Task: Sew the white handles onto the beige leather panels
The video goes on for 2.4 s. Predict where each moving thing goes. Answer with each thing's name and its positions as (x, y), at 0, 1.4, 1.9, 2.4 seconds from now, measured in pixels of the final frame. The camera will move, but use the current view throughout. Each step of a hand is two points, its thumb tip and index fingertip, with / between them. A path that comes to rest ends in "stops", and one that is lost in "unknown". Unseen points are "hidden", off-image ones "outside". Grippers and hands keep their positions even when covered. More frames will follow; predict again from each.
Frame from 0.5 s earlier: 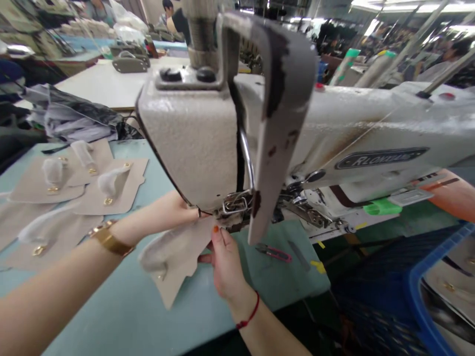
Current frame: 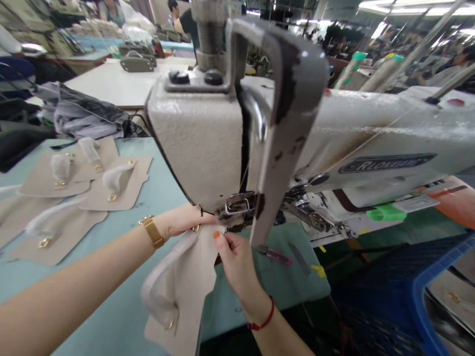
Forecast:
beige leather panel with white handle: (184, 287) (220, 295) (221, 284) (218, 268)
left hand: (224, 220)/(226, 211) (218, 258)/(218, 249) (222, 237)/(218, 230) (220, 223)/(218, 214)
right hand: (217, 234)/(225, 254) (236, 268)/(248, 289) (231, 248)/(240, 267) (228, 232)/(236, 250)

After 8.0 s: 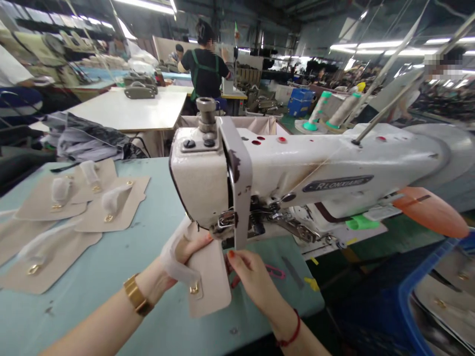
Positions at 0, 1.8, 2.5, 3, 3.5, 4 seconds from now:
beige leather panel with white handle: (204, 265) (211, 255) (211, 255) (206, 255) (201, 246) (199, 247)
left hand: (215, 235)/(217, 229) (219, 239)/(209, 229) (223, 237)/(212, 225) (218, 231)/(215, 215) unknown
right hand: (228, 253)/(224, 270) (238, 244)/(240, 261) (236, 241)/(240, 256) (229, 244)/(232, 261) (222, 248)/(220, 264) (224, 258)/(220, 280)

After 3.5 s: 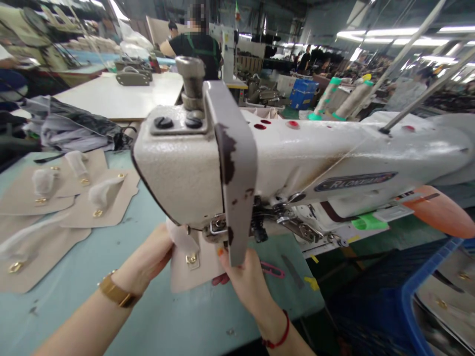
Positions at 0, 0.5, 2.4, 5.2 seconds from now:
beige leather panel with white handle: (194, 247) (192, 249) (178, 248) (174, 229)
right hand: (217, 249)/(216, 266) (219, 261)/(215, 283) (230, 261)/(221, 269) (218, 257)/(206, 276)

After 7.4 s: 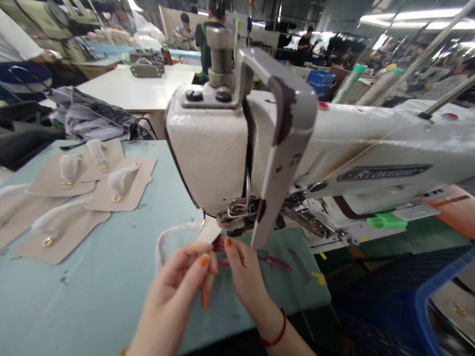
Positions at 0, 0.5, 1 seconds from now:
beige leather panel with white handle: (194, 242) (179, 275) (209, 294)
right hand: (228, 238)/(215, 247) (215, 232)/(217, 252) (221, 236)/(231, 254)

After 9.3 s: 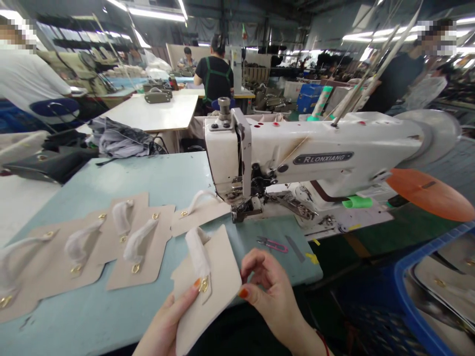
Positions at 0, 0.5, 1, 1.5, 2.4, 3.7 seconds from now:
beige leather panel with white handle: (206, 282) (204, 299) (249, 304) (235, 285) (234, 300) (238, 316)
right hand: (238, 288)/(241, 274) (217, 265)/(210, 266) (229, 264)/(234, 270) (219, 282)/(226, 256) (245, 286)/(230, 288) (259, 285)/(260, 298)

